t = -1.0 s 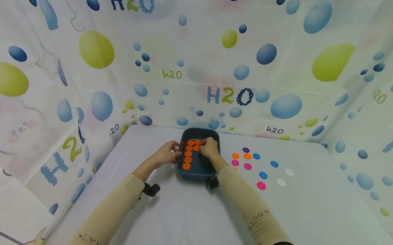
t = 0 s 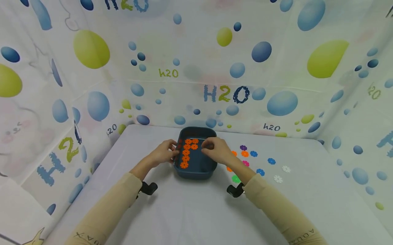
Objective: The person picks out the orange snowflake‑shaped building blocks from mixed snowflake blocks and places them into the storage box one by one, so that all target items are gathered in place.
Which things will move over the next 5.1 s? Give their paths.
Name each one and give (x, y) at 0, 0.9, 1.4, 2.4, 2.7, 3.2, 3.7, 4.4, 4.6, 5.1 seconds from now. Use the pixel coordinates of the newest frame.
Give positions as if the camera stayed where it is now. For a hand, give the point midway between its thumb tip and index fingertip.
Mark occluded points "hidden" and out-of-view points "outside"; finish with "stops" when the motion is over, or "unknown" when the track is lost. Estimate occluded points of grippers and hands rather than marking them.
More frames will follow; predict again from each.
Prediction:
orange snowflake block: (245, 154) (245, 154) (245, 154) (244, 154) (244, 153) (244, 153) (240, 155) (218, 152) (212, 152) (201, 152)
right hand: (197, 149) (237, 153) (243, 152) (240, 154) (240, 153) (241, 153) (237, 153) (215, 151) (210, 151) (197, 150)

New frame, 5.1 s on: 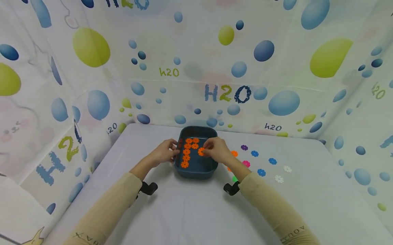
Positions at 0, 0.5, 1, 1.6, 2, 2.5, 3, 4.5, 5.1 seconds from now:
orange snowflake block: (201, 152) (195, 152) stops
right hand: (198, 150) (192, 149) (193, 150) (192, 154) (192, 154) (192, 151) (193, 147) (230, 152) (231, 152)

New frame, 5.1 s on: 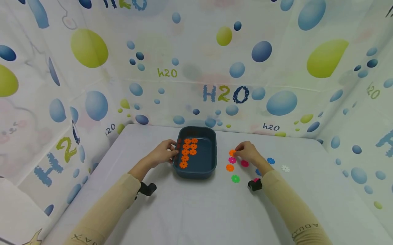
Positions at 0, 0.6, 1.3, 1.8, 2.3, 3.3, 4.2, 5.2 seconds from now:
orange snowflake block: (233, 152) (231, 149) (215, 150) (201, 153) (194, 152) (192, 157) stops
right hand: (230, 152) (228, 147) (213, 149) (198, 151) (191, 151) (189, 158) (190, 152) (225, 159)

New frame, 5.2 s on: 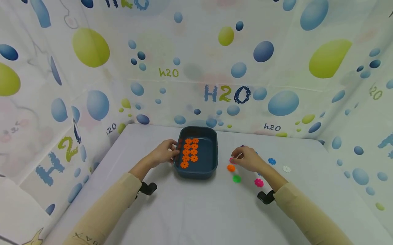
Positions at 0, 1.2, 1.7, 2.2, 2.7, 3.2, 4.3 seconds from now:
orange snowflake block: (231, 167) (231, 168) (235, 167) (232, 157) (215, 156) (203, 158) (193, 164)
right hand: (226, 159) (227, 168) (232, 165) (228, 157) (213, 155) (199, 157) (190, 163)

